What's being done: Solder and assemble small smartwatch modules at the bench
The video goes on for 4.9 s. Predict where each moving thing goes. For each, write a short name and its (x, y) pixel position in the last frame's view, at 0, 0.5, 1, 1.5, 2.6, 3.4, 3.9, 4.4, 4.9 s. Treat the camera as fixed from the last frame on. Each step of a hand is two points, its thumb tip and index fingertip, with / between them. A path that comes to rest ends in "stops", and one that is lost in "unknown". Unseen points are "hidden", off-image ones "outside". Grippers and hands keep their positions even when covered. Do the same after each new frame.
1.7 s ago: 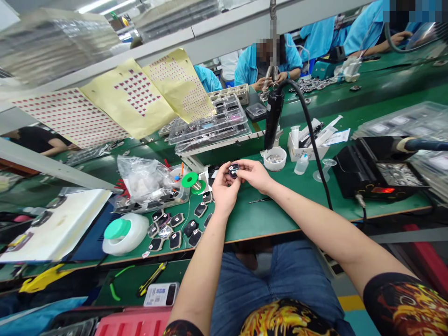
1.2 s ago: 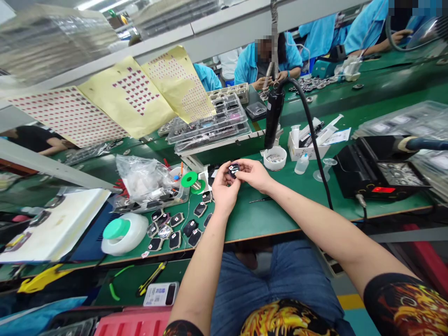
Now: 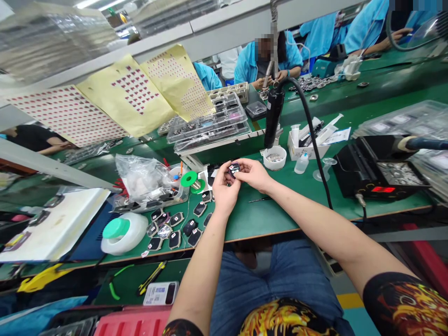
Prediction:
right hand: (235, 176)/(231, 167) (233, 174)/(232, 166) (234, 176)/(230, 166) (236, 173)/(229, 166) (235, 172)/(230, 167) (234, 172)/(230, 167) (235, 166)/(230, 164) stops

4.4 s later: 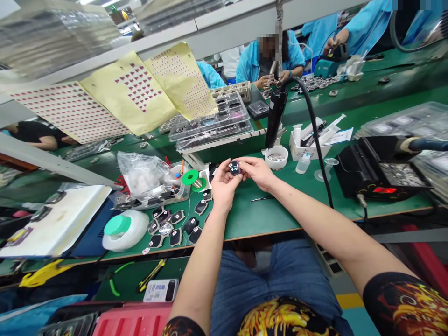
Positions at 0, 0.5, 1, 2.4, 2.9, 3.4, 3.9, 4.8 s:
purple smartwatch module with yellow interior: (234, 168) (235, 168) (239, 167) (237, 173) (238, 172) (239, 172) stops
left hand: (244, 174)/(231, 159) (245, 175)/(232, 160) (242, 172)/(233, 161) (234, 170)/(231, 171) (235, 171)/(233, 169) (235, 172)/(237, 172) (237, 173)/(238, 173) (238, 177)/(239, 178)
right hand: (236, 164)/(232, 162) (236, 162)/(232, 164) (239, 159)/(234, 162) (235, 164)/(230, 166) (236, 162)/(232, 166) (236, 163)/(235, 170) (237, 162)/(238, 172) (236, 165)/(242, 176)

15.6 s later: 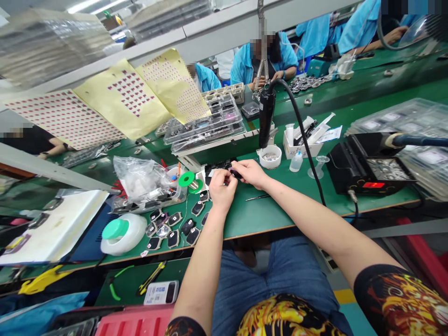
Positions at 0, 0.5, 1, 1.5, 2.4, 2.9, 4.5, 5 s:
left hand: (230, 177)/(232, 179) (230, 178)/(232, 180) (230, 177)/(232, 179) (231, 179)/(234, 180) (235, 174)/(235, 174) (235, 174)/(237, 176) (144, 252)/(137, 252) (186, 236)/(180, 237)

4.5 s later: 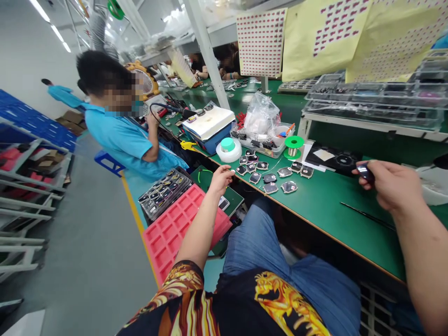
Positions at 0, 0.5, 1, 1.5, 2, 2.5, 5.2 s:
purple smartwatch module with yellow interior: (365, 173) (356, 182) (347, 191) (332, 195) (335, 202) (337, 204) (193, 194)
black smartwatch module: hidden (176, 255) (176, 255) hidden hidden hidden (188, 252)
left hand: (235, 172)/(230, 168) (278, 185)/(275, 182) (336, 186)/(340, 195) (341, 201)/(330, 191) (340, 205)/(336, 195) (339, 204)/(338, 197) (185, 259)/(179, 261)

